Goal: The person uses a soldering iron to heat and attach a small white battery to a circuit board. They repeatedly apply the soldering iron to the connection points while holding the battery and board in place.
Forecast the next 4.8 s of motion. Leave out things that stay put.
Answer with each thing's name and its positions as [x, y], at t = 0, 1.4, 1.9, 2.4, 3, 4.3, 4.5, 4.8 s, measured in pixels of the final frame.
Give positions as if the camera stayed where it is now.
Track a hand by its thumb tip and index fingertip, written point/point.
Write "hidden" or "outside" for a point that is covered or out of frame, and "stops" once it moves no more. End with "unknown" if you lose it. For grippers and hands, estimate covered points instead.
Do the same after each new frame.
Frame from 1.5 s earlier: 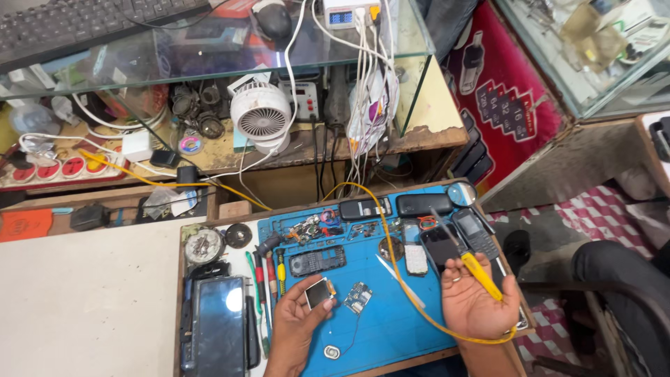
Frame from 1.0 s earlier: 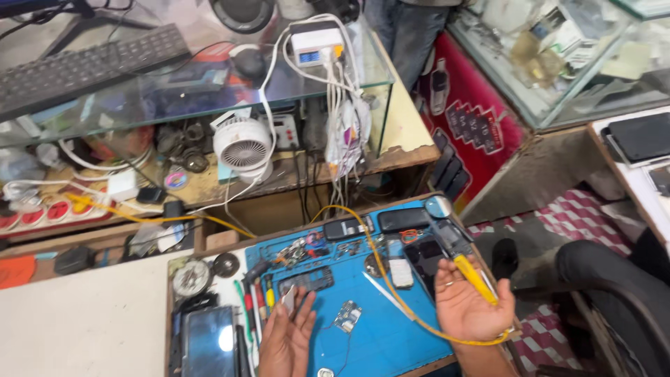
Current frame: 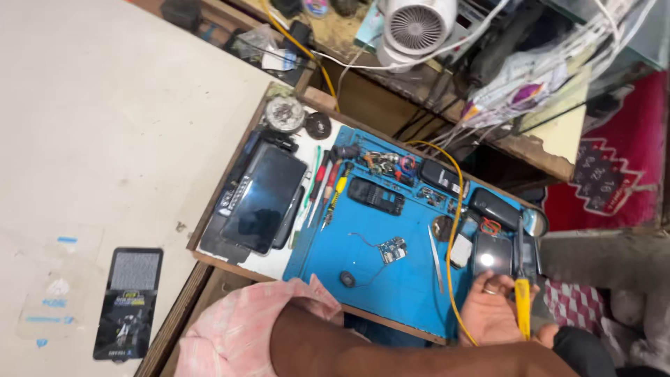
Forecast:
small LCD module with white back: hidden [359, 214] [352, 217] [345, 176] [366, 214] [372, 223] stops
yellow soldering iron: [522, 293] [460, 275] [456, 275] [497, 267] [467, 298] [441, 292] stops
left hand: [431, 333]/[526, 314] [363, 230]/[367, 202] [353, 209]/[361, 207] [341, 190]/[349, 170] [365, 235]/[376, 204] [368, 238]/[385, 213] stops
right hand: [555, 331]/[529, 290] [457, 285]/[463, 269] [451, 283]/[459, 268] [515, 278]/[507, 254] [451, 302]/[469, 289] [431, 290]/[442, 281] stops

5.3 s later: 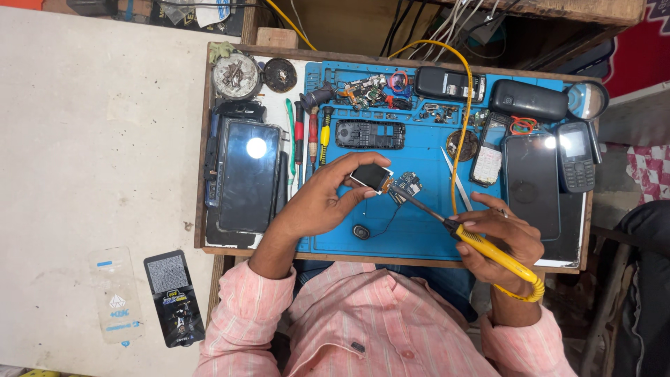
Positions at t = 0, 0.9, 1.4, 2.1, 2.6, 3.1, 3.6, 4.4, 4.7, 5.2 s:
small LCD module with white back: [372, 177] [370, 171] [359, 160] [341, 145] [348, 144] [337, 146] [335, 147] [339, 157] [344, 171] [339, 171]
yellow soldering iron: [468, 237] [484, 241] [478, 218] [473, 216] [473, 206] [465, 218] [469, 215] [469, 216] stops
left hand: [370, 193]/[384, 161] [372, 193]/[380, 157] [354, 169]/[361, 150] [344, 155]/[346, 133] [352, 152]/[355, 138] [341, 156]/[342, 133] [340, 155]/[337, 130] [354, 172]/[349, 136] [358, 190]/[356, 153] [357, 187]/[347, 153]
right hand: [457, 242]/[469, 224] [473, 247]/[485, 227] [467, 221]/[483, 208] [462, 220]/[480, 209] [464, 208]/[478, 196] [452, 220]/[467, 210] [458, 216]/[472, 204] [457, 217]/[474, 205] [458, 226]/[474, 215] [455, 223]/[468, 212]

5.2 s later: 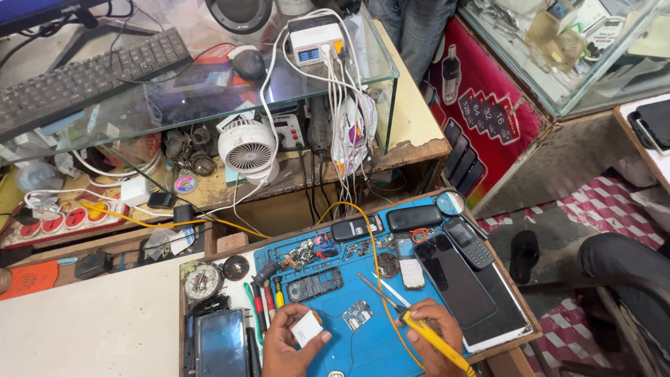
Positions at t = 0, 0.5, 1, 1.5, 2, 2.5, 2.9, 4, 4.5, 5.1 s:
small LCD module with white back: [307, 328] [306, 323] [308, 323] [313, 327] [305, 327] [305, 334] [310, 336] [317, 337] stops
yellow soldering iron: [415, 323] [419, 307] [414, 316] [416, 318] [415, 314] [421, 325] [430, 346] [403, 345] [404, 348] [404, 350]
left hand: [327, 336]/[308, 310] [323, 331]/[306, 306] [326, 328]/[310, 304] [332, 334]/[317, 308] [325, 336]/[311, 311] [324, 343]/[311, 312] [326, 346]/[312, 316] [334, 350]/[321, 320] stops
right hand: [408, 329]/[412, 314] [418, 314]/[417, 298] [410, 325]/[412, 309] [412, 326]/[413, 308] [409, 320]/[414, 303] [415, 328]/[418, 308] [421, 349]/[423, 328] [395, 354]/[398, 335] [396, 357]/[399, 336] [397, 360]/[400, 339]

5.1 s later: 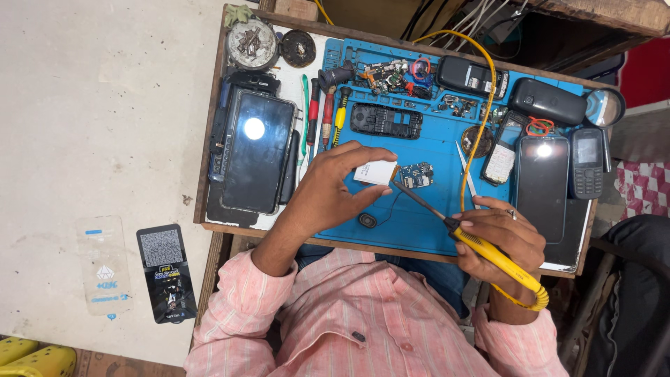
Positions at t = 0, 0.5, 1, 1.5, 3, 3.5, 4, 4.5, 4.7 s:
small LCD module with white back: [376, 171] [375, 170] [376, 171] [378, 174] [372, 168] [364, 150] [351, 154] [361, 161] [371, 165]
yellow soldering iron: [466, 237] [466, 237] [467, 239] [475, 232] [476, 242] [490, 225] [486, 232] [500, 231] [497, 252]
left hand: [388, 193]/[393, 158] [387, 192]/[392, 157] [387, 193]/[392, 157] [388, 195]/[394, 159] [380, 192]/[386, 154] [360, 143]/[371, 155] [361, 158]/[364, 141] [376, 188]/[378, 146] [380, 195]/[381, 153]
right hand: [452, 241]/[466, 224] [452, 240]/[466, 226] [454, 241]/[467, 227] [461, 237]/[475, 218] [468, 239]/[476, 227] [479, 229]/[489, 213] [474, 234]/[486, 218] [494, 243]/[502, 216] [497, 260]/[497, 236]

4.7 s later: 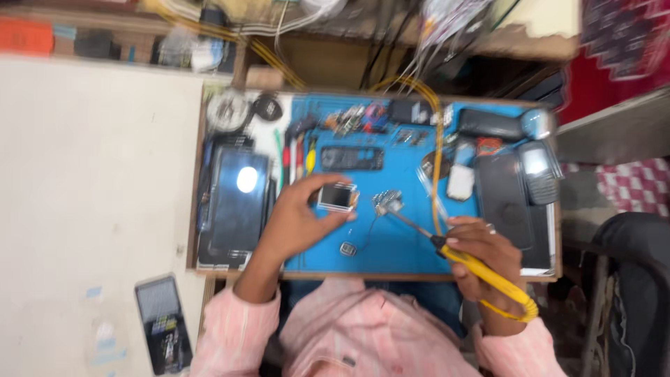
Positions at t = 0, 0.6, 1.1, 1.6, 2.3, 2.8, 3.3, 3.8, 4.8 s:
yellow soldering iron: [453, 254] [436, 244] [435, 242] [435, 242] [433, 246] [433, 246] [434, 246] [451, 242] [440, 241]
left hand: [349, 220]/[344, 184] [353, 222]/[351, 188] [354, 222]/[354, 189] [353, 223]/[354, 189] [355, 223]/[355, 188] [356, 223]/[355, 188] stops
right hand: [453, 261]/[452, 240] [435, 253]/[440, 233] [435, 249]/[439, 230] [434, 248]/[438, 230] [434, 253]/[436, 233] [433, 253]/[435, 235] [432, 254]/[435, 236] [450, 248]/[453, 228] [440, 248]/[443, 230]

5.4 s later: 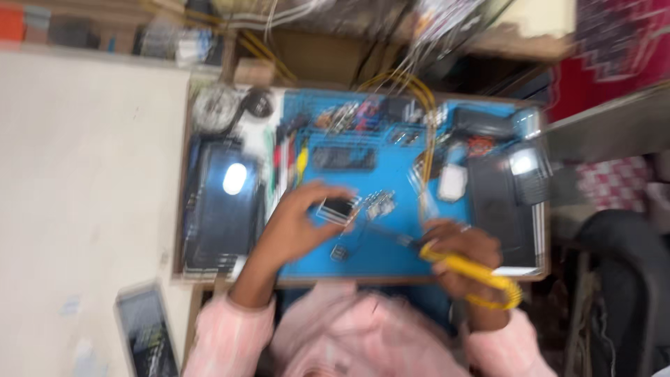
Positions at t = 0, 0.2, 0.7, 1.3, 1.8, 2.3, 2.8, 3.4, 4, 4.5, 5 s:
small LCD module with white back: [337, 209] [325, 197] [344, 173] [415, 157] [438, 156] [444, 157] [448, 158] [440, 150] [425, 137] [431, 149] [434, 146]
yellow soldering iron: [434, 256] [441, 241] [537, 225] [591, 243] [590, 242] [585, 241] [584, 238] [592, 244] [589, 242] stops
left hand: [346, 229]/[348, 194] [338, 219]/[338, 183] [355, 197]/[360, 158] [416, 168]/[425, 143] [431, 162]/[443, 150] [435, 162]/[451, 147] [436, 161]/[453, 149] [437, 161]/[454, 134] [430, 149]/[437, 121] [436, 159]/[446, 131] [438, 157]/[450, 131]
right hand: [433, 263]/[432, 246] [438, 247]/[439, 230] [531, 232]/[546, 215] [596, 253]/[605, 233] [597, 248]/[603, 228] [591, 248]/[600, 226] [586, 248]/[599, 226] [597, 250]/[611, 230] [596, 248]/[606, 229] stops

